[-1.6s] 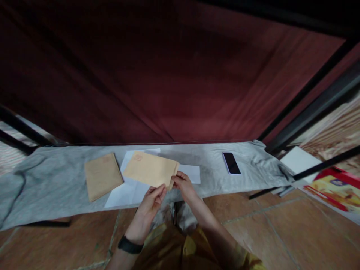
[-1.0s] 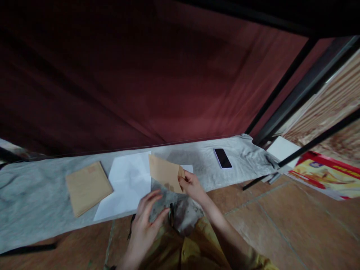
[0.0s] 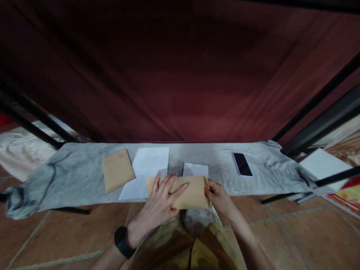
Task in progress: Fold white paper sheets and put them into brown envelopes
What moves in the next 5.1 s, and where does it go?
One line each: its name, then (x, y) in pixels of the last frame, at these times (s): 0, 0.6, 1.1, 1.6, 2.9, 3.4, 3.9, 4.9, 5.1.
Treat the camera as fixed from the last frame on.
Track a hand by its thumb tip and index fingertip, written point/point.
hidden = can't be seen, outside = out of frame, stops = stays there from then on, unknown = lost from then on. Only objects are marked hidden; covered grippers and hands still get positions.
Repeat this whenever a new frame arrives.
brown envelope: (178, 192) (177, 190) (182, 196) (179, 196) (175, 202) (173, 197) (167, 191) (170, 181) (160, 183)
left hand: (174, 204)/(187, 185) (177, 200)/(190, 182) (181, 210)/(197, 193) (178, 208)/(195, 189) (141, 203)/(155, 164) (148, 182)/(157, 165) (144, 178)/(150, 164) (167, 199)/(164, 173) (173, 197)/(177, 172)
right hand: (202, 189)/(200, 190) (201, 193)/(194, 193) (197, 214)/(188, 205) (200, 208)/(195, 208) (194, 221)/(189, 218) (190, 226)/(185, 207) (191, 219)/(180, 209) (186, 184)/(182, 180) (180, 181)/(176, 178)

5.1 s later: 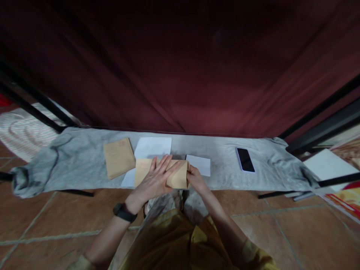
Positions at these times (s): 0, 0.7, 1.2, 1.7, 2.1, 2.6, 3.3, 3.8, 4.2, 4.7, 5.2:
brown envelope: (161, 173) (156, 164) (151, 166) (150, 164) (150, 165) (150, 167) (153, 167) stops
small folded white paper: (199, 165) (199, 165) (199, 165) (196, 165) (197, 166) (197, 166) (197, 165) (194, 165) (192, 165) (188, 168) (186, 167)
left hand: (174, 187)/(179, 164) (162, 175)/(170, 154) (159, 178)/(167, 158) (160, 167)/(172, 158) (160, 169)/(171, 159) (156, 177)/(165, 156) (158, 177)/(168, 156) stops
right hand: (182, 173)/(178, 170) (179, 160)/(178, 165) (194, 171)/(194, 163) (195, 172)/(197, 162) (201, 172)/(204, 163) (204, 169)/(213, 162) (204, 169)/(211, 166) (202, 167)/(202, 166) (203, 168)/(201, 168) (198, 169)/(197, 173) (194, 165)/(193, 172)

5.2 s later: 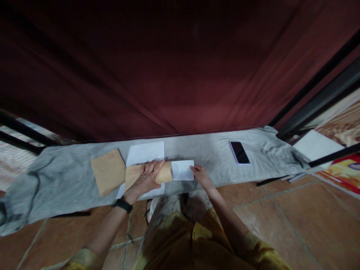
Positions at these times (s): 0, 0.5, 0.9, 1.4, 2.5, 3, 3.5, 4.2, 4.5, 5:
brown envelope: (148, 174) (157, 171) (165, 168) (178, 159) (190, 154) (191, 158) stops
left hand: (157, 184)/(163, 161) (165, 182)/(173, 160) (171, 179)/(179, 158) (183, 174)/(178, 157) (189, 176)/(187, 168) (184, 174)/(180, 165) (193, 180)/(196, 174) (187, 176)/(192, 171) (193, 184)/(197, 176) (192, 187)/(196, 175)
right hand: (190, 166)/(191, 173) (181, 171)/(181, 174) (184, 172)/(180, 172) (194, 166)/(191, 165) (203, 167)/(203, 165) (200, 171)/(201, 170) (204, 173)/(201, 169) (201, 172)/(200, 173) (202, 172)/(199, 170) (188, 180)/(187, 169)

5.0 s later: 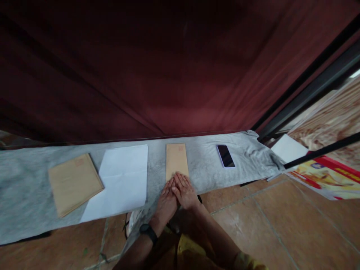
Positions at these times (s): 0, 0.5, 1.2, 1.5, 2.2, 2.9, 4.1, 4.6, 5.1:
brown envelope: (177, 163) (177, 162) (177, 164) (177, 160) (183, 167) (181, 166) (182, 166) (186, 161) (210, 151)
left hand: (177, 195)/(182, 183) (172, 194)/(172, 183) (168, 181)/(165, 170) (178, 176)/(171, 164) (181, 184)/(177, 178) (174, 185)/(171, 177) (173, 181)/(172, 175) (182, 179)/(179, 172) (207, 168)/(204, 167)
right hand: (173, 189)/(173, 176) (184, 190)/(185, 177) (177, 191)/(175, 181) (182, 183)/(178, 174) (187, 181)/(187, 182) (182, 193)/(182, 180) (192, 181)/(191, 176) (199, 177)/(199, 175) (221, 166)/(220, 163)

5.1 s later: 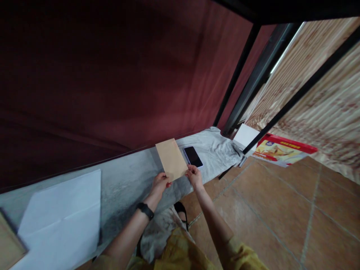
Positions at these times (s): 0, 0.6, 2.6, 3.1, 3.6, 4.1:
brown envelope: (172, 159) (178, 161) (174, 166) stops
creased white paper sheet: (61, 223) (61, 223) (66, 229) (67, 226) (87, 217) (136, 203)
left hand: (173, 178)/(170, 177) (176, 177)/(175, 175) (81, 265)/(76, 247) (72, 266)/(79, 247) (85, 262)/(100, 229) (131, 238)/(126, 220)
right hand: (188, 171)/(187, 168) (188, 185)/(183, 177) unknown

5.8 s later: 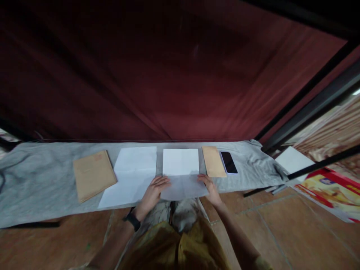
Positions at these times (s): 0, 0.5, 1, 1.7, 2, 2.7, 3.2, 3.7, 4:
creased white paper sheet: (182, 174) (182, 180) (182, 170) (182, 168) (181, 166) stops
left hand: (161, 193)/(174, 186) (160, 204)/(175, 196) (168, 175)/(167, 179) (167, 170)/(164, 171) (167, 167)/(164, 169) (167, 162)/(164, 165) (167, 160)/(164, 164) (167, 161)/(163, 160) (183, 174)/(183, 165)
right hand: (201, 188)/(196, 182) (200, 201)/(192, 192) (198, 177)/(199, 182) (198, 173)/(198, 175) (197, 171)/(199, 174) (198, 166)/(199, 167) (196, 165)/(199, 165) unknown

